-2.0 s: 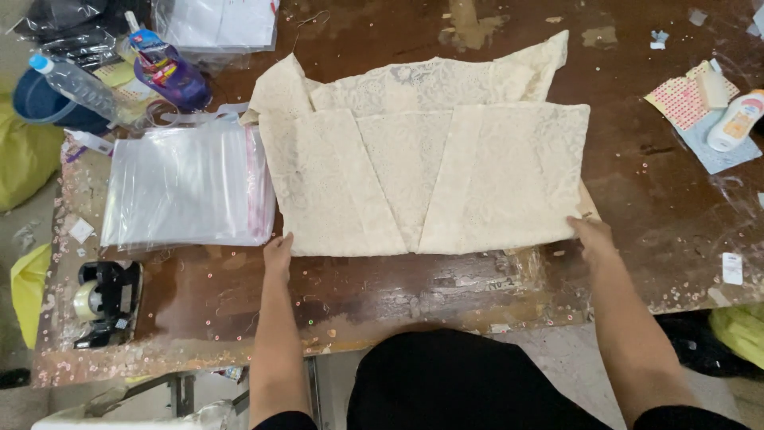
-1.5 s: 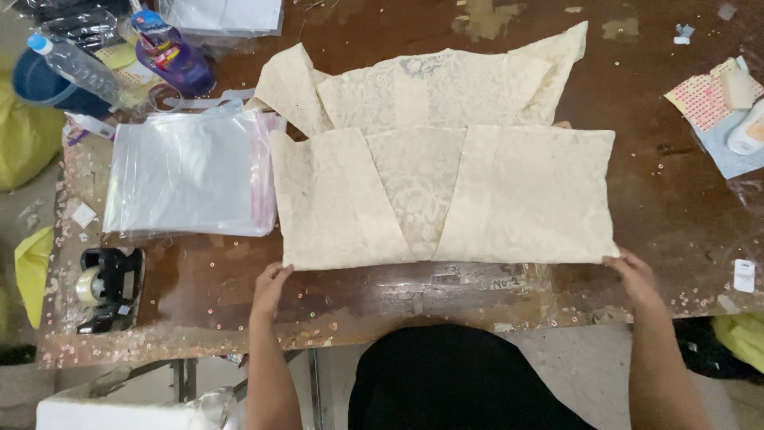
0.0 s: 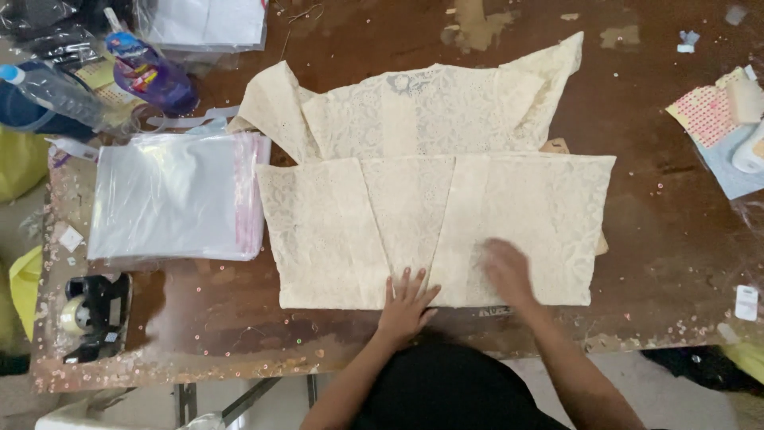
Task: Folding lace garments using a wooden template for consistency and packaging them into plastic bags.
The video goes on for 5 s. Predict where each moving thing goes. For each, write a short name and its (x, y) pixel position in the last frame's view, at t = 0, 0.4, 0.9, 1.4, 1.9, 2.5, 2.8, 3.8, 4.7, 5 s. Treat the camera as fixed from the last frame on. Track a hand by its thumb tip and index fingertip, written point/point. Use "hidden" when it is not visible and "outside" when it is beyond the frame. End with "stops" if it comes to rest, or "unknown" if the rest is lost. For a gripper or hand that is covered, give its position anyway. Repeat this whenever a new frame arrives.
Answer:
cream lace garment: (427, 191) (427, 191) (427, 191) (427, 191) (427, 191) (427, 191) (427, 191) (427, 191) (409, 212) (431, 211)
wooden template board: (561, 197) (561, 197) (561, 197) (561, 197) (565, 198) (637, 120) (430, 195) (408, 129) (407, 88) (407, 88)
left hand: (436, 310)/(438, 283) (399, 263)/(378, 246) (411, 289)/(395, 263) (425, 311)/(421, 282) (443, 246)/(432, 218) (425, 238)/(423, 223) (381, 227)/(376, 221) (335, 242)/(324, 227) (294, 303)/(295, 291) (368, 309)/(378, 302)
right hand: (485, 265)/(484, 249) (512, 223)/(525, 200) (422, 293)/(425, 262) (552, 246)/(550, 231) (590, 231)/(605, 235) (655, 212)/(660, 209) (471, 224)/(480, 221) (397, 207)/(401, 181) (259, 227)/(265, 204) (392, 193)/(404, 181)

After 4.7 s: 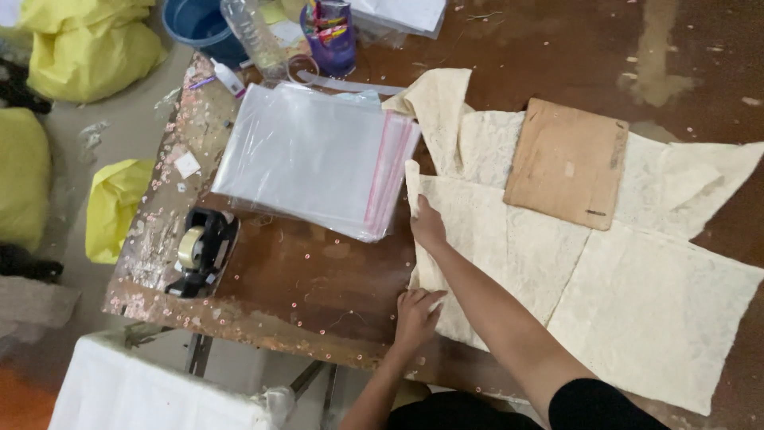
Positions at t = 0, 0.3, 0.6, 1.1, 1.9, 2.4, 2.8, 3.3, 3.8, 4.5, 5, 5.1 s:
cream lace garment: (567, 245) (582, 249) (583, 248) (599, 229) (626, 250) (637, 267) (645, 273) (635, 257) (636, 250) (647, 273) (632, 271) (637, 267)
left hand: (440, 305)/(447, 292) (533, 336)/(551, 332) (546, 319)/(552, 311) (495, 297)/(483, 274) (600, 340)/(581, 302) (526, 370)/(526, 333) (530, 354)/(561, 350) (541, 362)/(541, 349) (538, 355)/(541, 339) (545, 364)/(553, 346) (533, 371)/(539, 353) (537, 369)/(542, 357)
right hand: (414, 215)/(422, 193) (570, 223)/(578, 213) (590, 248)/(601, 243) (448, 162)/(462, 143) (602, 211)/(612, 208) (569, 343)/(578, 341) (611, 342)/(613, 340) (605, 317)/(603, 312) (630, 182)/(632, 177) outside (584, 367)/(585, 364) (585, 366)/(585, 362)

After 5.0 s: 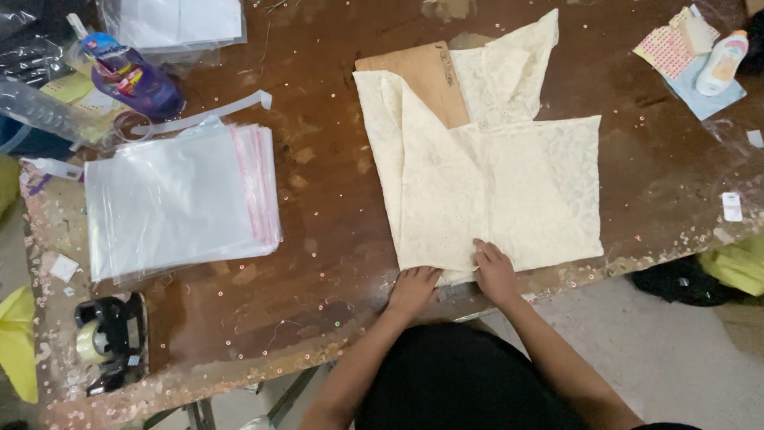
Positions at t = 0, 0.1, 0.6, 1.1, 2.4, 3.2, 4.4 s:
cream lace garment: (483, 167) (484, 162) (489, 160) (481, 166) (443, 157) (439, 157) (421, 169)
left hand: (437, 290)/(438, 273) (438, 287)/(438, 275) (483, 253)/(480, 242) (597, 261)/(597, 249) (428, 266)/(412, 242) (458, 231)/(445, 221) (446, 274)/(444, 259)
right hand: (481, 266)/(480, 263) (480, 264)/(479, 261) (541, 211)/(543, 202) (588, 138)/(600, 138) (391, 195)/(393, 187) (526, 97)/(517, 113) (485, 271)/(472, 261)

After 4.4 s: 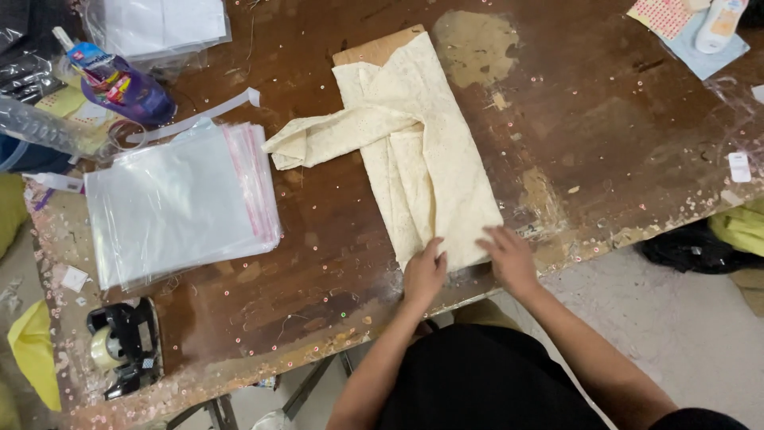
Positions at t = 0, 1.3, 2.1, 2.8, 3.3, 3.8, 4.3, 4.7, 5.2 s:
cream lace garment: (418, 155) (404, 166) (417, 162) (420, 173) (420, 173) (418, 162) (400, 117) (401, 114) (421, 195)
wooden template board: (380, 50) (380, 50) (380, 50) (380, 50) (380, 50) (380, 50) (380, 50) (366, 46) (390, 129)
left hand: (448, 257)/(446, 242) (273, 140)/(269, 139) (491, 115)/(489, 84) (426, 141)/(410, 119) (373, 207)/(377, 184) (392, 194)/(401, 186) (350, 123)/(351, 140) (349, 112)/(335, 108) (374, 203)/(360, 194)
right hand: (488, 252)/(475, 243) (420, 146)/(428, 119) (430, 157)/(439, 145) (463, 143)/(467, 127) (508, 178)/(500, 158) (474, 156)/(457, 153) (441, 94)/(451, 105) (434, 94)/(441, 98) (460, 180)/(467, 189)

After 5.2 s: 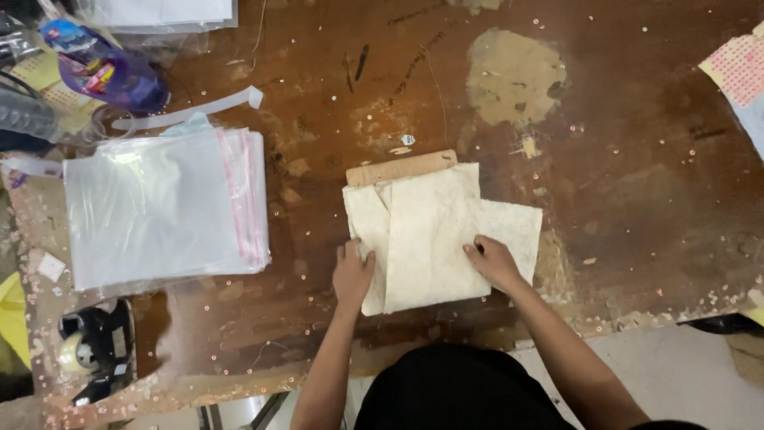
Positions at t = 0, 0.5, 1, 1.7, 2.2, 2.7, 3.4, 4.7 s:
wooden template board: (401, 168) (399, 169) (399, 169) (399, 169) (401, 176) (434, 310) (447, 335) (455, 330)
loose thin thread: (442, 107) (444, 107) (450, 76) (447, 93) stops
left hand: (370, 255)/(357, 240) (449, 251)/(446, 226) (447, 245)/(441, 223) (400, 228)/(379, 218) (377, 221)/(349, 215) (351, 299)/(356, 292) (377, 305)/(375, 292) (480, 218)/(482, 194)
right hand: (468, 247)/(474, 254) (447, 149)/(447, 157) outside (487, 138)/(501, 140) (447, 218)/(474, 204) (477, 245)/(484, 217) (481, 272)/(486, 263) (511, 219)/(535, 199)

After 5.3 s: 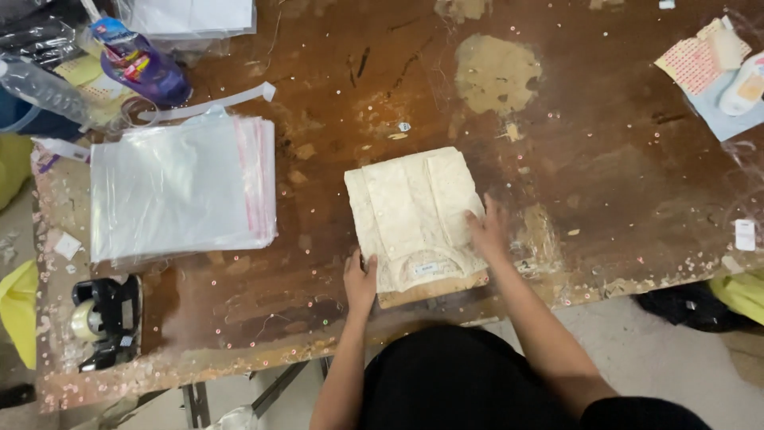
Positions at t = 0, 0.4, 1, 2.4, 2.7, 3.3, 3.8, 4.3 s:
cream lace garment: (415, 219) (406, 219) (417, 214) (417, 206) (425, 226) (437, 219) (360, 202) (331, 197)
wooden template board: (433, 289) (427, 292) (444, 288) (592, 161) stops
left hand: (375, 249)/(362, 243) (375, 258)/(372, 253) (408, 240)/(409, 217) (391, 236)/(352, 244) (400, 251)/(375, 252) (456, 267)/(450, 241) (260, 205)/(252, 201) (255, 209)/(245, 204)
right hand: (465, 211)/(476, 198) (438, 224)/(456, 202) (452, 299)/(454, 301) (480, 175)/(489, 169) (450, 211)/(459, 199) (420, 226)/(455, 208) (354, 215)/(372, 193) (327, 210)/(343, 186)

